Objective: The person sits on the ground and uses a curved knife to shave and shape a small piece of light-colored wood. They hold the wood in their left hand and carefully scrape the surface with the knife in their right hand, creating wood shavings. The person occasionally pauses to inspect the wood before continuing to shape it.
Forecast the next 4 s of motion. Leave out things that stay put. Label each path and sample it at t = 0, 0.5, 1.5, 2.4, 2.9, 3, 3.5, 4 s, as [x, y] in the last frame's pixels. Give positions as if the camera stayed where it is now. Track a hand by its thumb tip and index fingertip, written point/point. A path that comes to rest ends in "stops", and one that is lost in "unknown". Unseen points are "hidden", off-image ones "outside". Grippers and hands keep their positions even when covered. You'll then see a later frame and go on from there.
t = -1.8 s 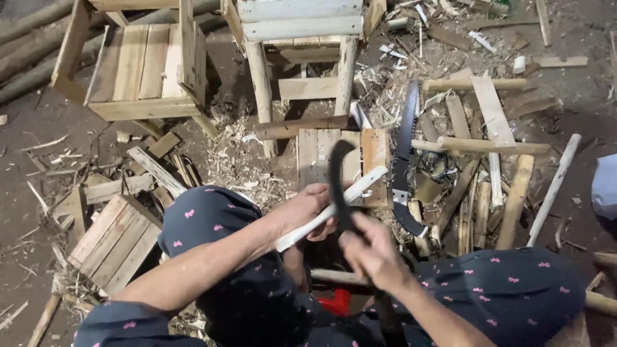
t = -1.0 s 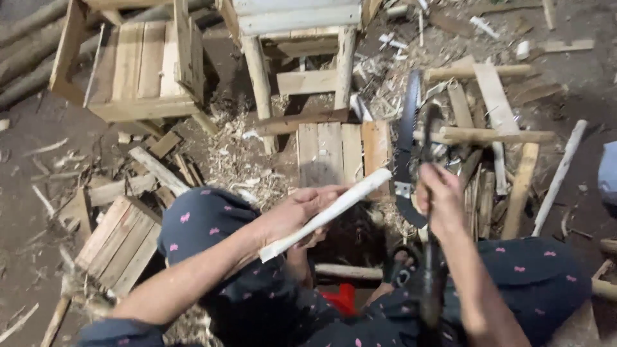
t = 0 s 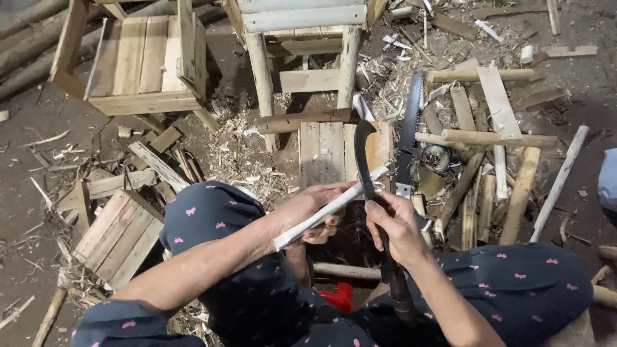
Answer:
curved knife with long dark handle: [380, 222] [355, 227] [388, 221] [380, 221] [430, 212] [419, 211] [414, 216] [413, 215]
small pale split wood slat: [331, 207] [333, 207] [338, 199] [339, 199] [334, 198] [342, 198] stops
left hand: [339, 195]/[355, 187] [342, 194]/[356, 184] [336, 186]/[353, 176] [340, 188]/[357, 180] [333, 187]/[353, 184] [338, 183]/[359, 184] [345, 185]/[369, 187] [344, 183]/[363, 192]
right hand: [367, 200]/[360, 211] [359, 211]/[352, 213] [379, 199]/[375, 211] [366, 200]/[363, 216] [426, 176]/[423, 193] [415, 187]/[408, 201] [412, 194]/[406, 213] [413, 193]/[404, 210]

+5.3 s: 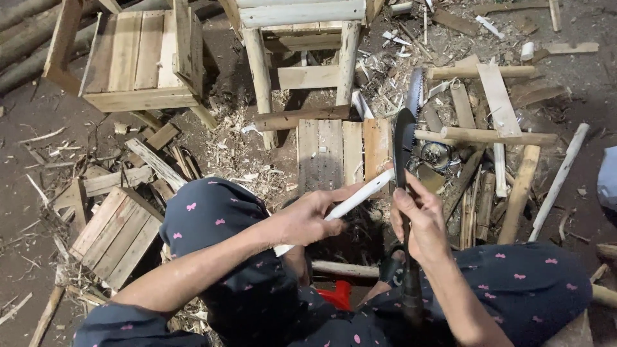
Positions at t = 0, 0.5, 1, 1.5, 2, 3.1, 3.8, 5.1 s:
curved knife with long dark handle: [405, 214] [389, 216] [437, 213] [390, 220] [393, 220] [395, 215] [424, 214] [381, 220]
left hand: [344, 232]/[370, 185] [340, 231]/[367, 186] [339, 235]/[367, 196] [333, 227]/[360, 182] [332, 228]/[359, 181] [349, 227]/[377, 192] [350, 190]/[361, 208] [342, 189]/[360, 177]
right hand: [400, 194]/[402, 166] [379, 196]/[390, 162] [435, 167]/[427, 166] [379, 198]/[390, 157] [382, 199]/[386, 161] [388, 191]/[392, 164] [430, 184]/[414, 149] [370, 201]/[394, 157]

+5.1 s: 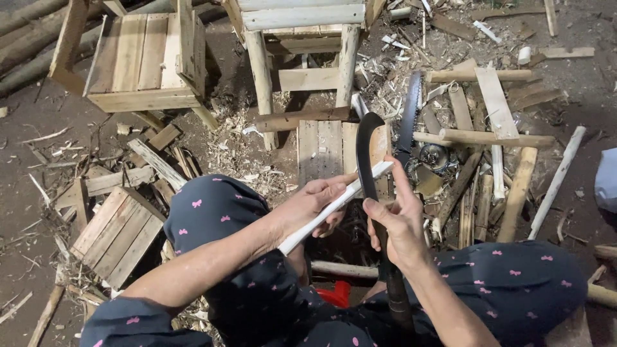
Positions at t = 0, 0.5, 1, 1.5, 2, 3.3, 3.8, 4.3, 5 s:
curved knife with long dark handle: [378, 218] [407, 219] [401, 215] [414, 210] [397, 185] [400, 182] [393, 186] [397, 177] [395, 172]
small pale split wood slat: [335, 205] [367, 174] [378, 171] [389, 120] [386, 91] [379, 96] [381, 90] [379, 90] [374, 89]
left hand: [340, 187]/[358, 176] [351, 191]/[358, 167] [370, 176]/[377, 167] [387, 128]/[394, 115] [383, 98]/[391, 83] [377, 105]/[389, 86] [375, 98]/[385, 77] [385, 98]/[395, 81] [380, 112]/[390, 82]
right hand: [368, 199]/[391, 157] [398, 174]/[396, 157] [393, 180]/[410, 166] [406, 181]/[399, 191] [395, 159]/[393, 164] [399, 156]/[399, 159] [384, 162]/[377, 167] [390, 168]/[387, 161] [393, 146]/[391, 152]

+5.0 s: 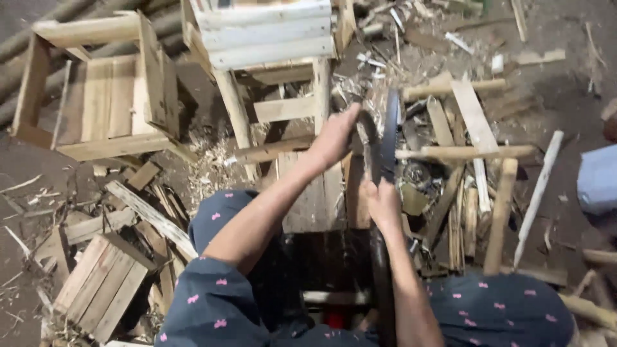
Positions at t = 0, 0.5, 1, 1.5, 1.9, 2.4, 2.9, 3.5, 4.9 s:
curved knife with long dark handle: [377, 207] [383, 202] [371, 204] [373, 205] [376, 209] [398, 207] [396, 216] [377, 219] [376, 213]
left hand: [357, 149]/[364, 121] [352, 146]/[358, 115] [350, 141]/[357, 116] [357, 136]/[360, 106] [355, 148]/[362, 116] [349, 146]/[356, 123] [333, 135]/[338, 110] [349, 138]/[355, 124] [348, 148]/[356, 114]
right hand: [373, 182]/[371, 186] [378, 177]/[378, 185] [365, 186]/[364, 176] [365, 180]/[366, 186] [365, 185]/[366, 188] [393, 181]/[382, 182] [392, 195]/[384, 193] [375, 196]/[370, 198] [361, 184]/[367, 187]

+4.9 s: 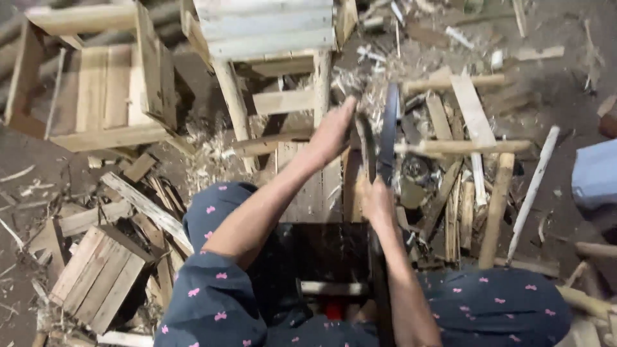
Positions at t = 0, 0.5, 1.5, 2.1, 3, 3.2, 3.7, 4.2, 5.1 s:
curved knife with long dark handle: [375, 207] [383, 196] [389, 191] [372, 200] [382, 192] [371, 206] [379, 198] [389, 194] [394, 191]
left hand: [347, 142]/[355, 108] [349, 131]/[358, 110] [346, 129]/[358, 109] [345, 130]/[357, 109] [341, 139]/[354, 103] [342, 136]/[355, 110] stops
right hand: [360, 179]/[365, 181] [373, 176]/[374, 177] [383, 169]/[378, 172] [364, 177]/[368, 182] [373, 173]/[372, 174] [361, 182]/[361, 188] [372, 181]/[371, 182] [382, 173]/[375, 179] [385, 172]/[377, 173]

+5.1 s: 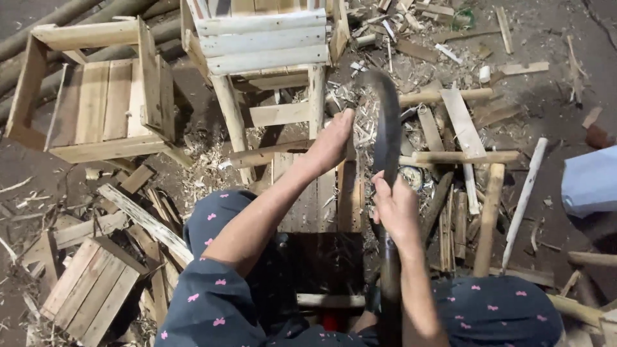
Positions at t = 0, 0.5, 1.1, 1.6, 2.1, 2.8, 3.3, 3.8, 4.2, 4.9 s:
curved knife with long dark handle: [389, 200] [389, 203] [361, 218] [363, 219] [366, 217] [362, 217] [383, 206] [364, 215] [374, 211] [521, 236]
small pale split wood slat: [346, 132] [346, 134] [344, 136] [345, 137] [348, 136] [345, 132] [348, 134] [347, 134] [347, 136] [366, 232]
left hand: [338, 145]/[352, 127] [337, 148]/[352, 131] [333, 148]/[346, 130] [336, 153]/[351, 133] [338, 149]/[357, 127] [339, 146]/[352, 127] [338, 149]/[352, 126] [338, 149]/[353, 129] [337, 150]/[351, 130] [385, 219]/[382, 208]
right hand: [380, 182]/[371, 183] [381, 185]/[373, 190] [352, 192]/[347, 196] [355, 189]/[353, 195] [356, 195]/[362, 201] [358, 198]/[359, 195] [375, 185]/[369, 195] [364, 189]/[350, 190] [363, 189]/[361, 195] [516, 210]/[502, 207]

